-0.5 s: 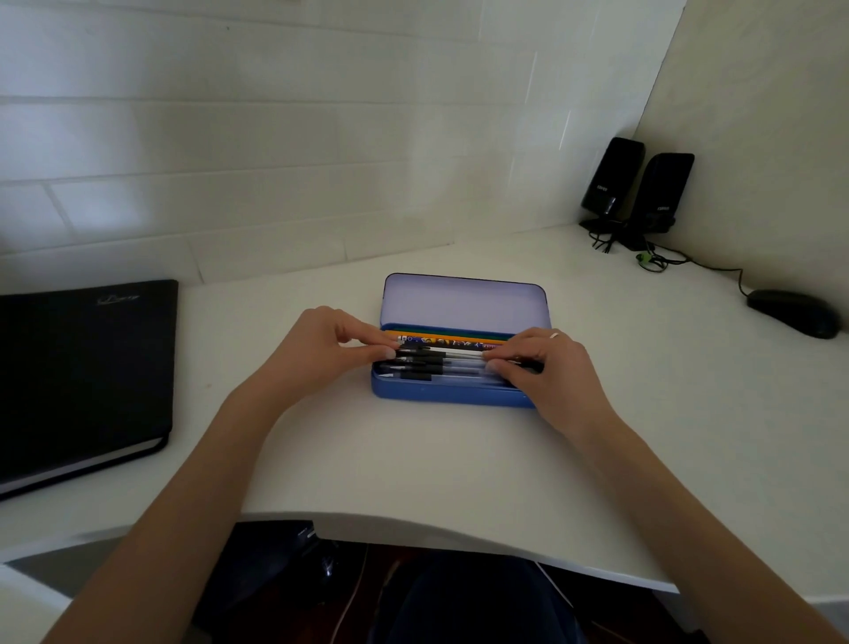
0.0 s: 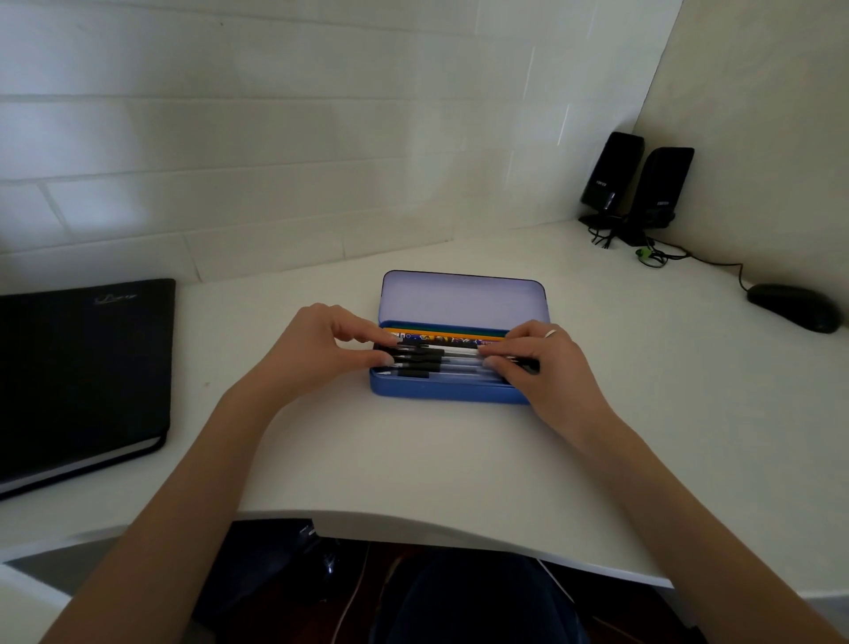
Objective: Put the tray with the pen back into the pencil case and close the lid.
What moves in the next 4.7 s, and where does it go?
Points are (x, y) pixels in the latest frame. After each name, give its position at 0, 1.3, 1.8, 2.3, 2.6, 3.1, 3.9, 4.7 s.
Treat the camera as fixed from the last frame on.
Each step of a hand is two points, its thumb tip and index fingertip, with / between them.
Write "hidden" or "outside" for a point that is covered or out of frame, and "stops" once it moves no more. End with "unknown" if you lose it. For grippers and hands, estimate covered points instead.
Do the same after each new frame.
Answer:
blue tin pencil case with printed lid: (460, 361) (460, 361) (460, 361) (460, 361) (464, 361) (470, 358) (468, 363) (361, 323)
left hand: (392, 355)/(403, 331) (384, 358)/(402, 326) (378, 342)/(399, 333) (376, 337)/(391, 330) (370, 320)/(383, 309) (371, 302)/(375, 292) (426, 353)/(436, 317) (304, 348)/(306, 296)
right hand: (487, 355)/(478, 345) (492, 385)/(484, 375) (506, 355)/(497, 328) (544, 336)/(525, 340) (548, 331)/(541, 309) (550, 304)/(553, 292) (534, 335)/(518, 311) (412, 331)/(419, 295)

